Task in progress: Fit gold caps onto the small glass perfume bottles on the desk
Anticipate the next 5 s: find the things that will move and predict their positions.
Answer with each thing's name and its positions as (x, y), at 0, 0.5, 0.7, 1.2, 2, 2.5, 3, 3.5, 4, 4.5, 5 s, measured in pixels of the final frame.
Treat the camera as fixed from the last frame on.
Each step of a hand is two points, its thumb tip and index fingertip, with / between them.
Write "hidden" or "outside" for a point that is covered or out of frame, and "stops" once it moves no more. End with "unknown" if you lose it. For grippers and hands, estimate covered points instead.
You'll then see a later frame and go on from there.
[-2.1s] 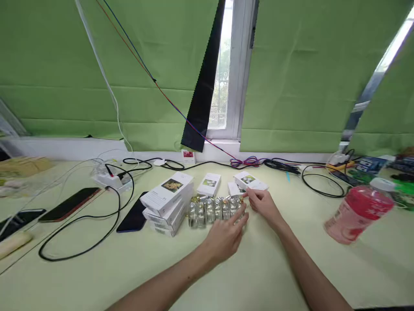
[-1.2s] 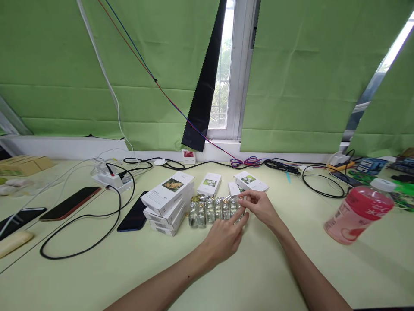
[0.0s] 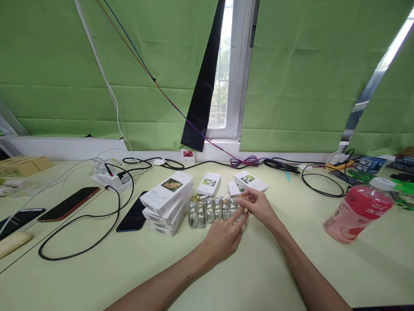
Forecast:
left hand: (239, 229)/(247, 214) (239, 230)/(247, 215) (238, 230)/(247, 215) (239, 229)/(247, 215) (239, 229)/(247, 215) (239, 230)/(247, 215) (238, 229)/(247, 215) (246, 243)/(253, 239) (244, 247)/(245, 249) (242, 248)/(242, 250) (243, 248)/(241, 251)
right hand: (236, 199)/(239, 199) (239, 198)/(238, 197) (238, 198)/(239, 199) (237, 197)/(241, 199) (236, 199)/(241, 199) (241, 191)/(242, 194) (248, 187)/(246, 196) (248, 186)/(246, 194) (241, 177)/(240, 182) (203, 194)/(200, 195) (199, 201)/(191, 204)

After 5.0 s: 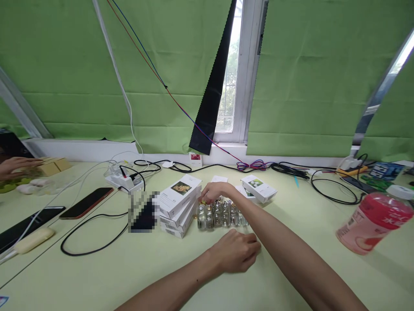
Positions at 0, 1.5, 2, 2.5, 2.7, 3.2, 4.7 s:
gold perfume cap: hidden (241, 175) (253, 189) (253, 189) (253, 189) (251, 196) (250, 197)
left hand: (252, 253)/(250, 256) (253, 246)/(257, 245) (248, 235)/(257, 224) stops
right hand: (207, 203)/(200, 206) (238, 178)/(240, 177) (257, 185)/(255, 185) (255, 189)/(251, 185) (255, 188)/(251, 185) (253, 192)/(251, 191) (249, 199)/(248, 197)

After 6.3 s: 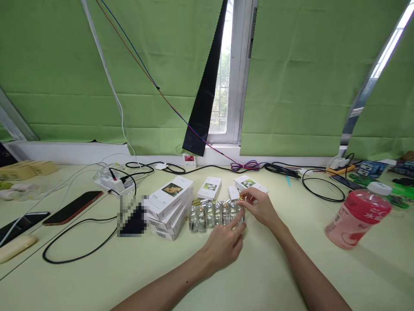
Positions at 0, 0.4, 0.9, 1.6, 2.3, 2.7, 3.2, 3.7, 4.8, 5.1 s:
left hand: (239, 237)/(246, 230) (239, 237)/(246, 231) (238, 234)/(247, 223) (239, 235)/(248, 227) (238, 229)/(250, 219) stops

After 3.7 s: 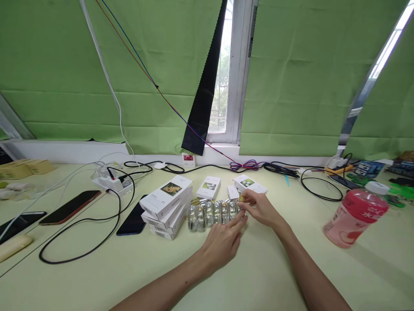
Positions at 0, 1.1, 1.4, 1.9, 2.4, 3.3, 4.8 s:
small round glass perfume bottle: (239, 211) (240, 211) (240, 211) (240, 211) (240, 212) (240, 212) (242, 202)
gold perfume cap: (241, 199) (241, 199) (241, 199) (240, 199) (241, 199) (241, 199) (244, 190)
left hand: (238, 233)/(248, 219) (239, 234)/(249, 220) (239, 235)/(249, 219) (239, 234)/(250, 220) (238, 235)/(249, 220) (239, 235)/(250, 220) (240, 239)/(251, 228)
right hand: (239, 204)/(242, 202) (238, 201)/(240, 203) (237, 202)/(243, 204) (240, 202)/(237, 201) (237, 202)/(242, 204) (237, 201)/(242, 205) (243, 194)/(241, 186)

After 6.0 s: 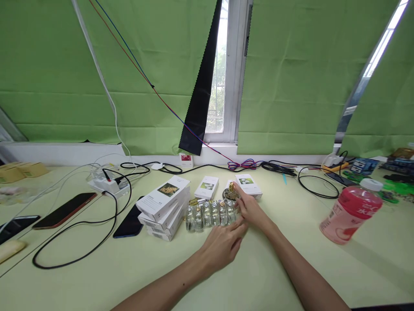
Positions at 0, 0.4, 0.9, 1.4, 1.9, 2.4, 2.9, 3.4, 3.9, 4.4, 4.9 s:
small round glass perfume bottle: (230, 195) (230, 195) (228, 194) (224, 193) stops
gold perfume cap: (232, 185) (232, 185) (229, 183) (224, 184) stops
left hand: (239, 238)/(252, 227) (238, 238)/(250, 230) (239, 237)/(247, 234) (239, 236)/(250, 231) (240, 238)/(243, 242) (237, 235)/(237, 241) (234, 229)/(233, 237) (236, 228)/(233, 231) (237, 228)/(233, 216) (234, 228)/(233, 218) (235, 230)/(232, 222)
right hand: (238, 200)/(233, 183) (237, 198)/(234, 184) (234, 200)/(230, 191) (235, 202)/(226, 189) (232, 203)/(225, 189) (233, 196)/(228, 196) (232, 210)/(227, 201) (232, 204)/(230, 197) (238, 192)/(233, 200) (233, 203)/(230, 207) (238, 210)/(227, 207)

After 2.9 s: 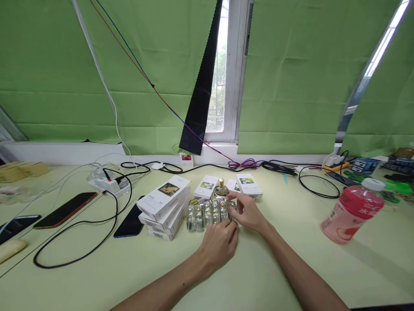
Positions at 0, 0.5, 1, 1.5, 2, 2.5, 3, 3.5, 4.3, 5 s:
left hand: (234, 229)/(233, 237) (237, 228)/(233, 231) (238, 227)/(233, 215) (235, 228)/(233, 217) (236, 229)/(233, 222) (236, 228)/(232, 223) (236, 228)/(231, 226) (236, 227)/(230, 230) stops
right hand: (233, 209)/(227, 200) (232, 204)/(231, 197) (239, 191)/(234, 200) (234, 203)/(230, 207) (239, 210)/(228, 207) (238, 209)/(233, 209) (235, 199)/(235, 202) (238, 193)/(235, 192) (243, 197)/(239, 195) (243, 204)/(239, 201)

